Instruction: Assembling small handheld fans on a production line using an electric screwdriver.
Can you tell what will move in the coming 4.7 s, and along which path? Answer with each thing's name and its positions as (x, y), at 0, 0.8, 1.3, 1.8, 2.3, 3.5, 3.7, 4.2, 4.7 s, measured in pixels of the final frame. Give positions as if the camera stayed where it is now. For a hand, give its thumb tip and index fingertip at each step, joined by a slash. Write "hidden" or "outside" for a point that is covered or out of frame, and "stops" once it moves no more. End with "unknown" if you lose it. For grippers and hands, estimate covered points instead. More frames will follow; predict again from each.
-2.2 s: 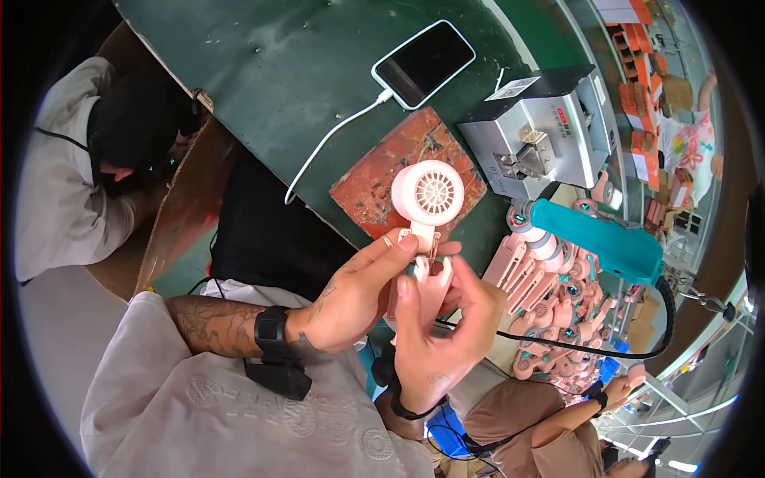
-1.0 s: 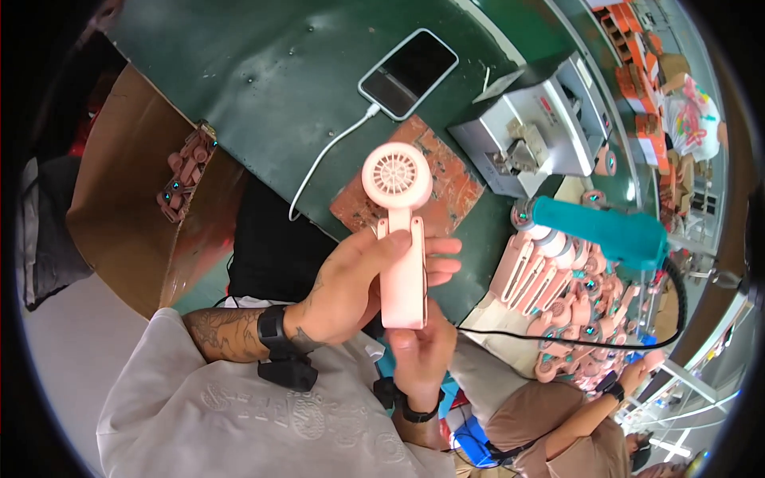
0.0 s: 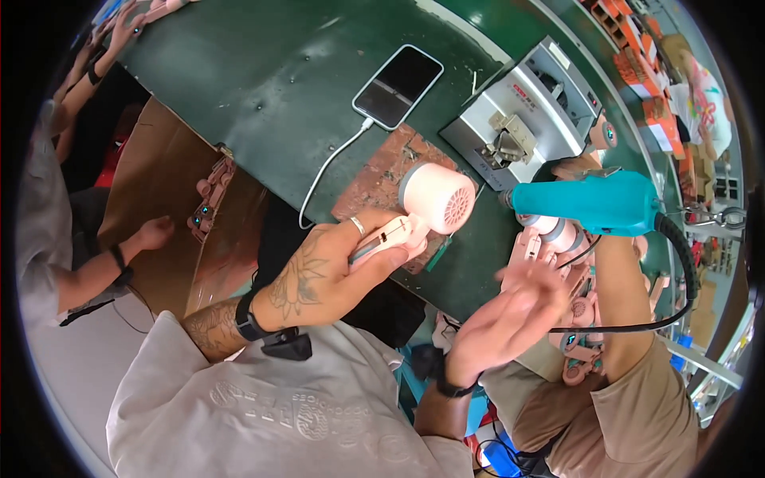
teal electric screwdriver: (583, 201) (587, 320) (620, 171) (594, 131) (587, 196) (599, 135) (591, 183) (572, 227) (571, 227)
pink handheld fan: (409, 225) (460, 223) (457, 212) stops
left hand: (396, 245)/(404, 223) (446, 231)/(458, 210) (446, 232)/(455, 206) (447, 232)/(463, 196) (445, 230)/(463, 196) (452, 234)/(464, 200) (451, 230)/(463, 189) (450, 233)/(462, 192) (443, 231)/(461, 200)
right hand: (524, 289)/(532, 267) (589, 331)/(587, 262) (651, 172)/(587, 149) (607, 116)/(556, 124) (610, 200)/(552, 183) (607, 115)/(555, 126) (612, 174)/(551, 173) (601, 236)/(541, 211) (561, 239)/(523, 217)

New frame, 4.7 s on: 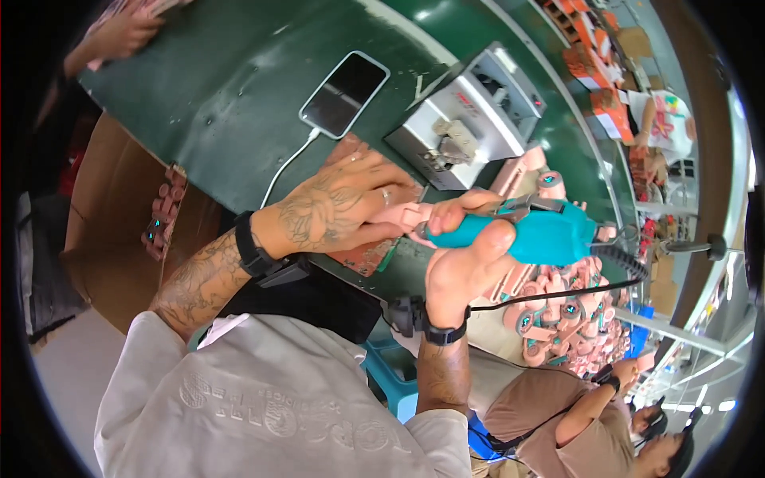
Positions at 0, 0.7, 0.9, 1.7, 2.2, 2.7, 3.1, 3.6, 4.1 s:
teal electric screwdriver: (516, 233) (508, 371) (512, 382) (515, 356) (559, 292) (552, 146) (546, 193) (524, 204) (554, 181)
pink handheld fan: (404, 217) (193, 15) stops
pink handheld fan: (475, 226) (475, 226) (474, 231) (429, 235) (419, 224) (414, 216) stops
left hand: (395, 235)/(411, 205) (458, 234)/(439, 215) (492, 255)/(471, 234) (413, 243)/(429, 229) (407, 228)/(416, 207) (409, 213)/(412, 201) stops
right hand: (507, 245)/(471, 221) (500, 396)/(474, 322) (496, 403)/(479, 331) (507, 371)/(485, 307) (587, 315)/(529, 258) (567, 130)/(511, 128) (563, 178)/(505, 170) (511, 200)/(488, 184) (567, 165)/(509, 161)

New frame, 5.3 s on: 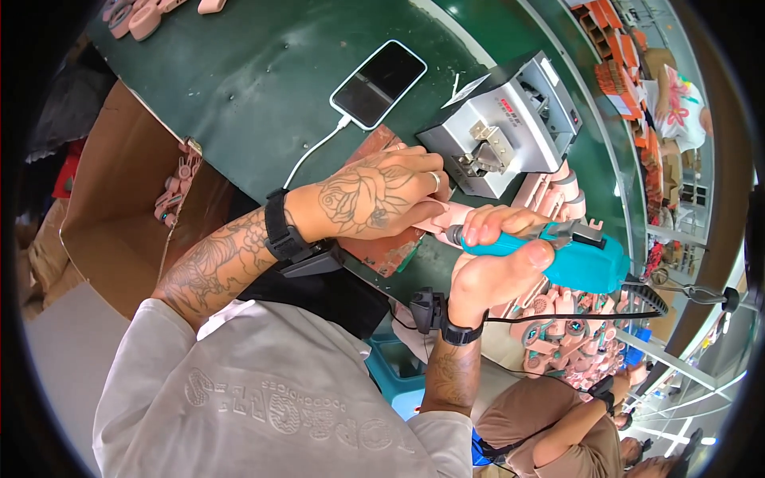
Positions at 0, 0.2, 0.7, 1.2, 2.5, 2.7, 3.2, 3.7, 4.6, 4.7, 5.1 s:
teal electric screwdriver: (547, 255) (546, 257) (525, 393) (526, 402) (598, 175) (582, 163) (571, 221) (554, 215) (582, 226) (580, 237) (553, 249)
pink handheld fan: (434, 220) (445, 230) outside outside stops
pink handheld fan: (517, 276) (517, 276) (517, 276) (506, 261) (442, 220) stops
left hand: (434, 211)/(433, 200) (428, 238)/(439, 225) (380, 53)/(379, 21) (506, 277)/(504, 259) (431, 219)/(440, 202) (434, 222)/(438, 207) (432, 216)/(431, 203) stops
right hand: (552, 248)/(505, 221) (561, 272)/(516, 239) (518, 427)/(506, 347) (512, 426)/(507, 351) (614, 163)/(558, 150) (590, 144)/(542, 142) (562, 220)/(534, 195) (537, 207)/(516, 194) (602, 229)/(545, 202) (598, 234)/(543, 207) (553, 244)/(516, 225)

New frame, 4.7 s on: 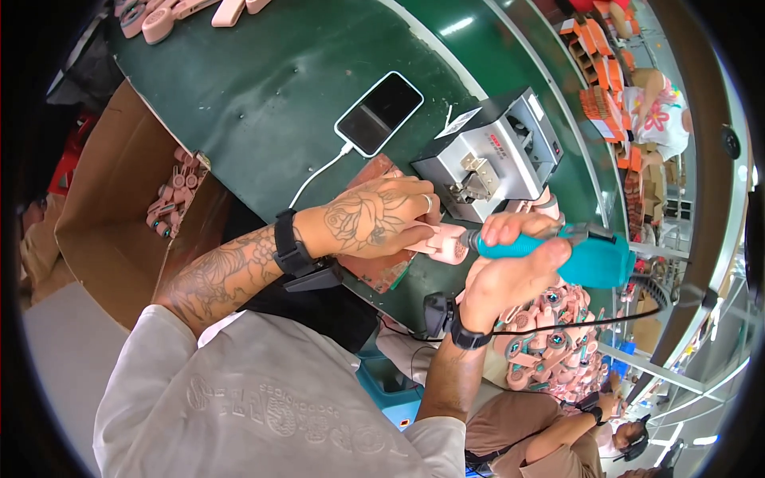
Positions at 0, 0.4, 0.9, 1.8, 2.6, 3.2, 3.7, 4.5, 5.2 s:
teal electric screwdriver: (557, 255) (533, 266) (534, 287) (511, 397) (555, 346) (560, 191) (549, 243) (557, 231) (549, 266)
pink handheld fan: (428, 241) (431, 239) (439, 256) outside stops
pink handheld fan: hidden hidden hidden (491, 274) (443, 252) (429, 240) stops
left hand: (424, 234)/(427, 222) (424, 235)/(423, 224) (419, 266)/(437, 252) (488, 295)/(496, 264) (426, 258)/(434, 242) (416, 243)/(427, 233) (407, 249)/(427, 231) (412, 244)/(422, 231) (422, 231)/(423, 221)
right hand: (573, 252)/(524, 229) (532, 262)/(500, 245) (547, 299)/(514, 256) (505, 416)/(491, 349) (569, 361)/(533, 317) (568, 171)/(522, 172) (546, 239)/(519, 216) (557, 212)/(516, 202) (564, 263)/(514, 242)

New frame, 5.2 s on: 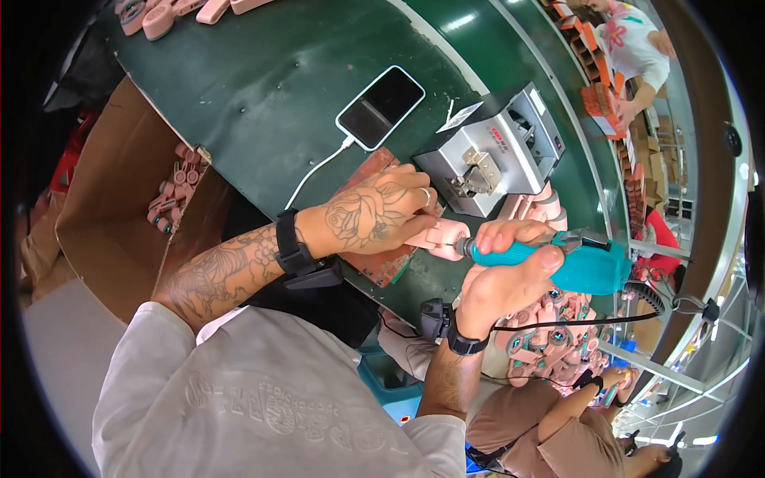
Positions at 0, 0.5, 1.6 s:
teal electric screwdriver: (552, 261) (530, 266) (513, 389)
pink handheld fan: (428, 237) (428, 238) (303, 31)
left hand: (424, 225)/(425, 215) (424, 226)/(425, 218) (387, 103)/(371, 72)
right hand: (567, 258)/(517, 236) (537, 257)/(495, 241) (504, 403)/(494, 342)

